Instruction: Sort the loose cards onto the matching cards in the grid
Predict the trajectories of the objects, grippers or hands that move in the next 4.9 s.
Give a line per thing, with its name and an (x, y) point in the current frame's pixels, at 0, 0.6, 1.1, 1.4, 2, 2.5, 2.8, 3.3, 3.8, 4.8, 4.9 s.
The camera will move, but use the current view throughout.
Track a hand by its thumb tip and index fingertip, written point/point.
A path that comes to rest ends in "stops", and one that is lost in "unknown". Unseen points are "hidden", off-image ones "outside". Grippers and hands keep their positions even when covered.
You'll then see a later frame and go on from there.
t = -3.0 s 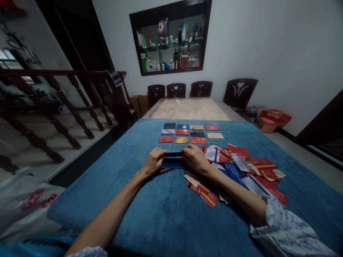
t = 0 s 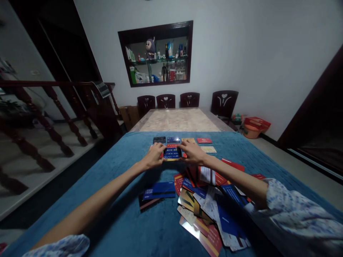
blue card with white lettering: (172, 153) (173, 142) (173, 137) stops
left hand: (164, 159)/(169, 150) (166, 147)/(170, 141) (169, 142)/(170, 138) (169, 142)/(170, 138) (169, 143)/(170, 141) (168, 144)/(169, 142) (167, 144)/(169, 142) (167, 142)/(172, 137) (170, 143)/(174, 141) (187, 164)/(191, 165) (190, 167)/(195, 169)
right hand: (180, 159)/(178, 150) (180, 147)/(179, 141) (180, 142)/(179, 138) (180, 142)/(178, 138) (181, 143)/(178, 140) (181, 143)/(179, 141) (181, 143)/(179, 141) (181, 144)/(178, 138) (183, 140)/(182, 140) (206, 164)/(203, 165) (211, 167)/(204, 167)

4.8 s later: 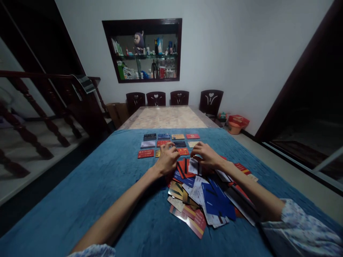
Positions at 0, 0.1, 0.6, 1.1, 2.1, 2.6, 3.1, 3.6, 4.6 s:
pale lavender card with black stripe: (195, 166) (195, 166) (195, 168) (194, 169) (194, 168) (192, 163) (191, 162) (191, 161) (188, 159)
left hand: (176, 158)/(181, 160) (180, 161)/(184, 163) (187, 173)/(189, 174) (194, 178)/(188, 175) (192, 175)/(188, 176) (182, 163)/(186, 164) (180, 164)/(187, 159) (180, 166)/(186, 158) (181, 167)/(182, 155)
right hand: (194, 157)/(191, 159) (198, 161)/(192, 161) (205, 168)/(190, 164) (198, 172)/(190, 166) (200, 171)/(194, 169) (200, 165)/(192, 162) (198, 161)/(192, 155) (198, 161)/(192, 155) (196, 164)/(190, 153)

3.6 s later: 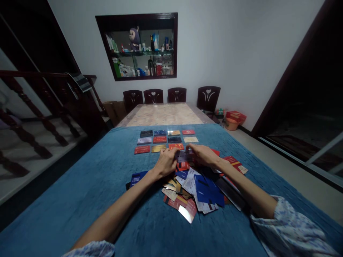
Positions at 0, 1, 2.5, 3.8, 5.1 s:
pale lavender card with black stripe: (184, 155) (182, 153) (163, 152) (144, 140) (144, 141)
left hand: (175, 160)/(180, 153) (176, 161)/(177, 150) (156, 158)/(159, 150) (139, 145)/(141, 140) (137, 146)/(140, 145)
right hand: (192, 155)/(186, 150) (190, 158)/(185, 148) (170, 157)/(169, 151) (151, 144)/(151, 141) (152, 144)/(151, 141)

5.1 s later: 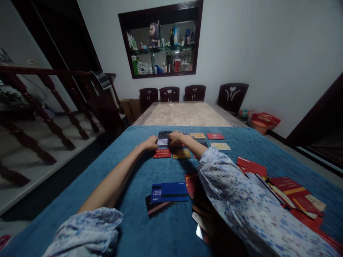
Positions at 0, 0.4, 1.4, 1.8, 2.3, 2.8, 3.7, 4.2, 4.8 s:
blue card with white lettering: (175, 191) (175, 191) (175, 191) (173, 189) (173, 190) (172, 186) (169, 181) stops
left hand: (155, 147)/(158, 147) (154, 147)/(158, 144) (158, 165)/(161, 163) (163, 182)/(168, 179) (163, 189)/(170, 182) (168, 192)/(170, 185) (158, 184)/(165, 177) (159, 188)/(164, 177) (160, 188)/(165, 172)
right hand: (172, 146)/(170, 143) (171, 144)/(170, 139) (182, 163)/(181, 164) (184, 192)/(182, 184) (185, 203)/(181, 189) (184, 190)/(183, 191) (183, 181)/(175, 176) (182, 188)/(173, 172) (182, 189)/(175, 172)

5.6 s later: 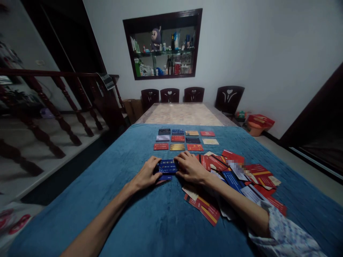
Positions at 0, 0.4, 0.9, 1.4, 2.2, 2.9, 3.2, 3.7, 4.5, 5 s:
blue card with white lettering: (167, 166) (169, 166) (173, 160) (177, 148) (179, 134) (178, 130) stops
left hand: (160, 173)/(164, 162) (161, 173)/(166, 163) (165, 166)/(169, 156) (169, 154)/(172, 147) (173, 139)/(174, 135) (174, 134)/(174, 131) stops
right hand: (177, 173)/(174, 162) (178, 173)/(175, 163) (181, 167)/(179, 156) (184, 154)/(182, 147) (186, 139)/(185, 135) (184, 134)/(183, 130) (184, 134)/(182, 131) (183, 135)/(182, 133) (184, 135)/(182, 131) (185, 133)/(183, 130)

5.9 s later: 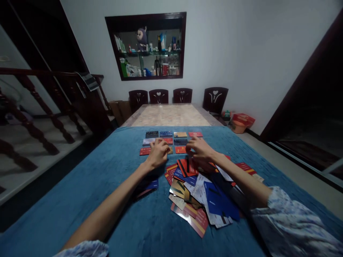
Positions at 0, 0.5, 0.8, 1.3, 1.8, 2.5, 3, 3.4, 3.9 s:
left hand: (167, 151)/(170, 153) (181, 167)/(187, 165) (177, 170)/(189, 165) (179, 166)/(186, 165) (181, 172)/(188, 169) (183, 174)/(185, 172) (180, 164)/(185, 168) (179, 162)/(185, 162) (178, 164)/(185, 159)
right hand: (189, 152)/(188, 153) (194, 163)/(193, 162) (193, 164)/(190, 164) (191, 163)/(187, 164) (195, 179)/(197, 173) (199, 177)/(193, 173) (200, 167)/(194, 167) (200, 163)/(194, 163) (197, 162)/(191, 156)

